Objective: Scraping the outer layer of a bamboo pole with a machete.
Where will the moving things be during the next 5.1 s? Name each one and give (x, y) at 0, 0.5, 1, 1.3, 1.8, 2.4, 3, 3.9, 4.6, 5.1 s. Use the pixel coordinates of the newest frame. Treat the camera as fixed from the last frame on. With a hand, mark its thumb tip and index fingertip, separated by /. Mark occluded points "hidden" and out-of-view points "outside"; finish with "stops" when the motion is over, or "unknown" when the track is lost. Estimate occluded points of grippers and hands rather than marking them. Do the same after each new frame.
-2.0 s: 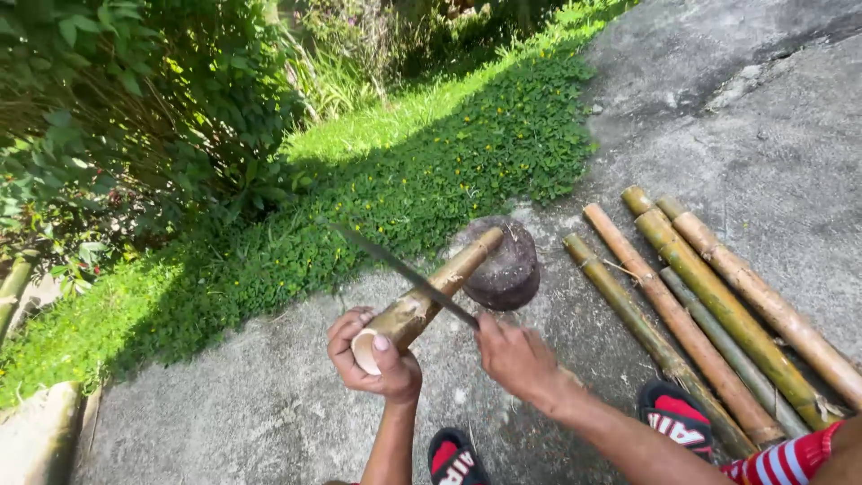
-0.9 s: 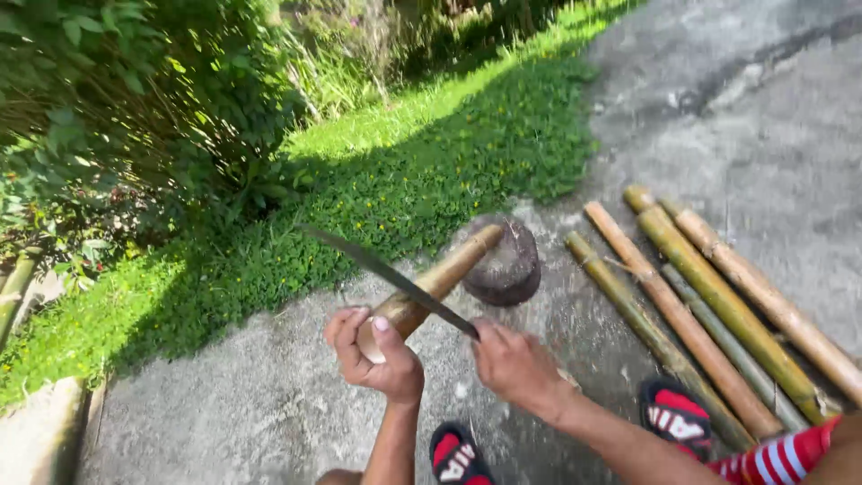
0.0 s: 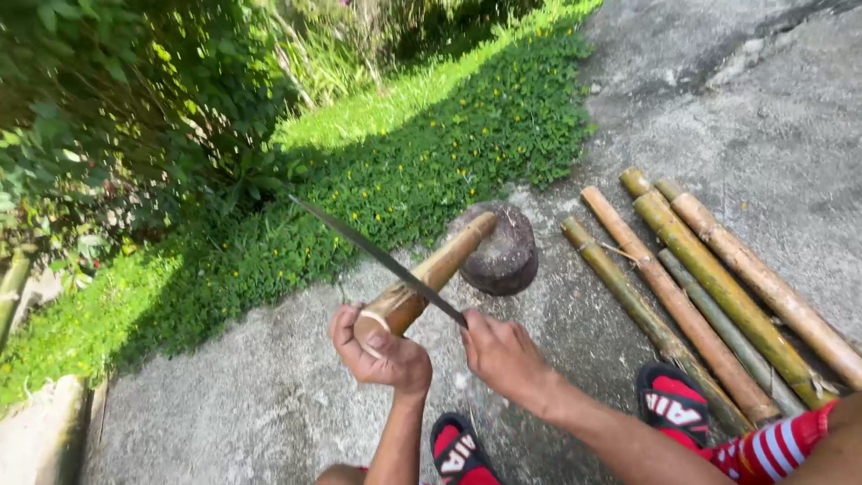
short yellow-green bamboo pole: (424, 280) (422, 276) (419, 285) (420, 283) (413, 283) stops
long dark machete: (385, 260) (365, 280) (426, 249) (424, 254) (460, 240) (441, 253) (362, 296) (395, 271) (432, 254) (412, 277)
left hand: (372, 334)/(354, 308) (374, 331)/(352, 308) (366, 329)/(344, 312) (364, 327)/(344, 313) (355, 329)/(335, 311) (350, 347)/(334, 310) (377, 337)/(351, 320) (362, 337)/(338, 323) (350, 341)/(332, 324) (363, 341)/(343, 324)
right hand: (464, 338)/(466, 321) (460, 336)/(459, 319) (477, 304)/(479, 301) (475, 300)/(476, 297) (494, 286)/(499, 290) (487, 298)/(489, 306) (461, 348)/(461, 331) (467, 314)/(469, 313) (479, 294)/(484, 295) (475, 322)/(481, 325)

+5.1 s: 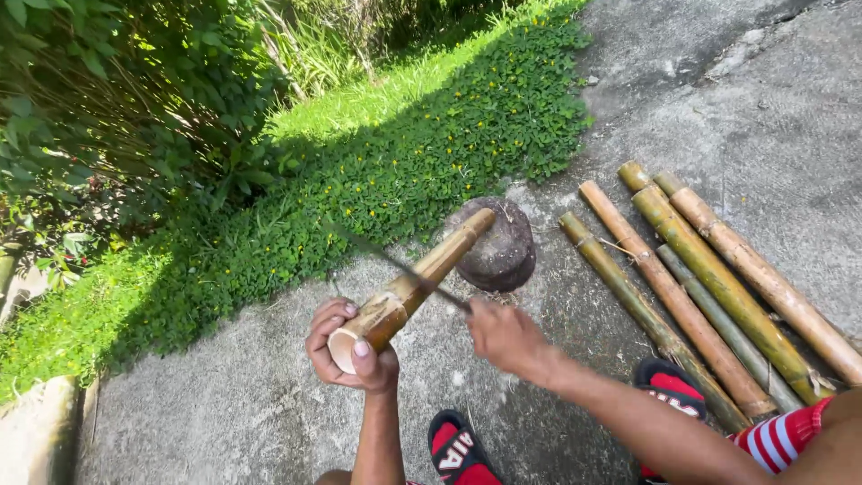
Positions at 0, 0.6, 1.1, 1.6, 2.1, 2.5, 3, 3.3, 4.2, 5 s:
long dark machete: (408, 272) (392, 270) (446, 246) (448, 244) (443, 248) (407, 248) (422, 241) (445, 238) (458, 235) (402, 264)
left hand: (358, 342)/(338, 324) (360, 347)/(341, 329) (352, 340)/(335, 321) (344, 334)/(327, 320) (345, 333)/(331, 314) (352, 337)/(334, 319) (343, 338)/(329, 321) (342, 336)/(326, 318) (341, 337)/(325, 319) (359, 343)/(342, 322)
right hand: (472, 318)/(478, 321) (461, 315)/(464, 310) (481, 285)/(482, 288) (482, 272)/(484, 275) (486, 285)/(487, 288) (466, 300)/(472, 296) (478, 288)/(479, 293) (481, 279)/(483, 283) (486, 270)/(491, 276) (468, 310)/(477, 309)

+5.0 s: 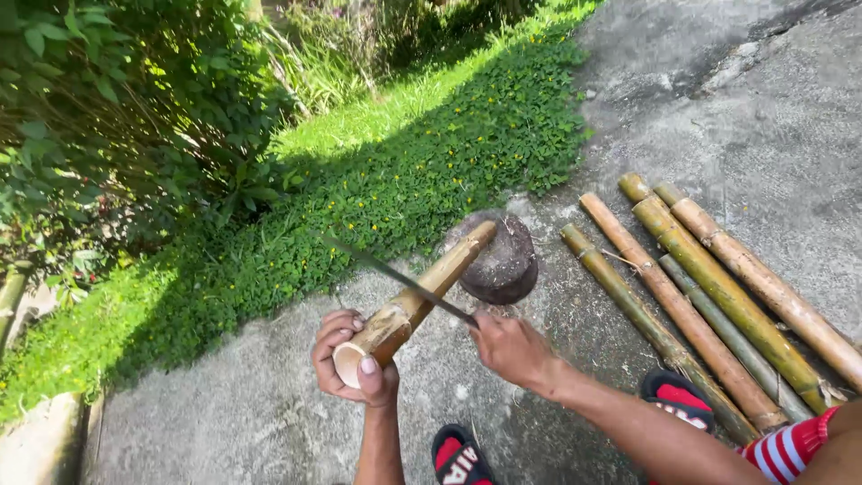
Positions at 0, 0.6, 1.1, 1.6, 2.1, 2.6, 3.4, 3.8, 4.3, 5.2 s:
short yellow-green bamboo pole: (416, 300) (413, 300) (407, 299) (407, 299) (405, 301) (403, 296) (419, 307) (435, 310) (442, 306) (439, 303)
long dark machete: (408, 283) (401, 281) (447, 264) (451, 265) (473, 253) (471, 246) (473, 266) (378, 330) (382, 321) (391, 295)
left hand: (365, 363)/(349, 342) (353, 358)/(341, 338) (345, 355)/(330, 336) (350, 357)/(336, 336) (346, 358)/(331, 337) (348, 350)/(335, 330) (362, 334)/(353, 319) (418, 375)/(371, 344) (411, 366)/(381, 351) (408, 355)/(380, 342)
right hand: (474, 329)/(482, 327) (469, 323)/(474, 325) (483, 293)/(490, 298) (484, 294)/(489, 298) (503, 284)/(510, 292) (509, 280)/(516, 284) (515, 329)/(517, 344) (474, 401)/(476, 378) (475, 385)/(476, 363) (477, 374)/(480, 360)

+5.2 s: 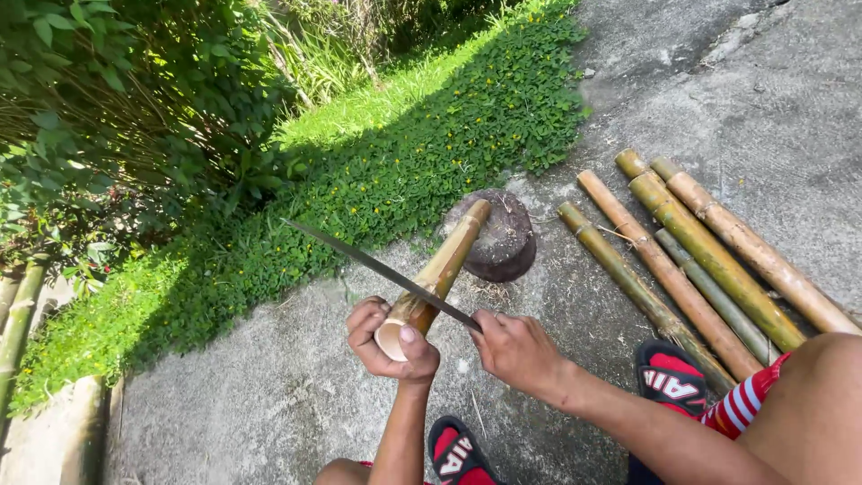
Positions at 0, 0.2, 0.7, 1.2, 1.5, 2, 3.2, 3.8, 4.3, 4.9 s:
long dark machete: (391, 275) (367, 307) (397, 285) (420, 262) (399, 284) (401, 268) (451, 263) (381, 295) (393, 293) (368, 303)
left hand: (407, 328)/(380, 318) (407, 333)/(379, 320) (401, 334)/(378, 324) (398, 334)/(375, 322) (396, 339)/(372, 329) (392, 339)/(369, 327) (390, 331)/(368, 319) (387, 332)/(363, 324) (392, 333)/(370, 323) (386, 325)/(364, 318)
right hand: (475, 346)/(478, 333) (475, 357)/(477, 341) (476, 345)/(479, 332) (485, 322)/(491, 319) (469, 337)/(474, 327) (476, 325)/(483, 322) (486, 308)/(492, 304) (467, 352)/(469, 338) (464, 335)/(467, 324) (466, 339)/(469, 328)

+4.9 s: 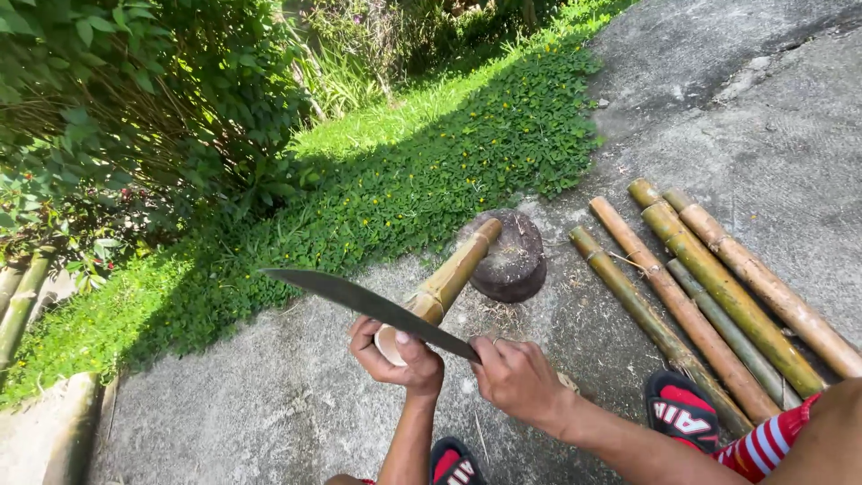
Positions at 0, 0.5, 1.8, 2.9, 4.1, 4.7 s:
long dark machete: (382, 310) (462, 273) (399, 299) (452, 287) (417, 288) (412, 290)
left hand: (401, 333)/(380, 324) (396, 336)/(376, 321) (416, 341)/(387, 328) (418, 344)/(389, 330) (425, 352)/(389, 339) (416, 344)/(384, 331)
right hand: (478, 354)/(481, 343) (499, 320)/(505, 324) (481, 363)/(486, 350) (493, 344)/(499, 338) (488, 360)/(494, 353) (491, 345)/(497, 341)

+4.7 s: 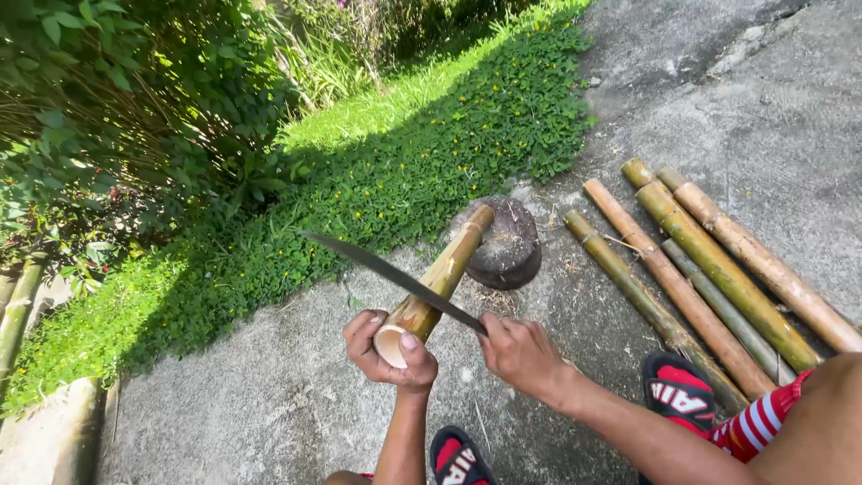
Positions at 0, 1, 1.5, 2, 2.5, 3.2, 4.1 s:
long dark machete: (403, 280) (398, 280) (392, 287) (415, 272) (466, 267) (388, 297) (441, 246)
right hand: (484, 332)/(490, 327) (474, 350)/(477, 340) (472, 353)/(474, 341) (478, 335)/(482, 329) (499, 301)/(505, 305) (479, 349)/(483, 341) (490, 300)/(495, 300)

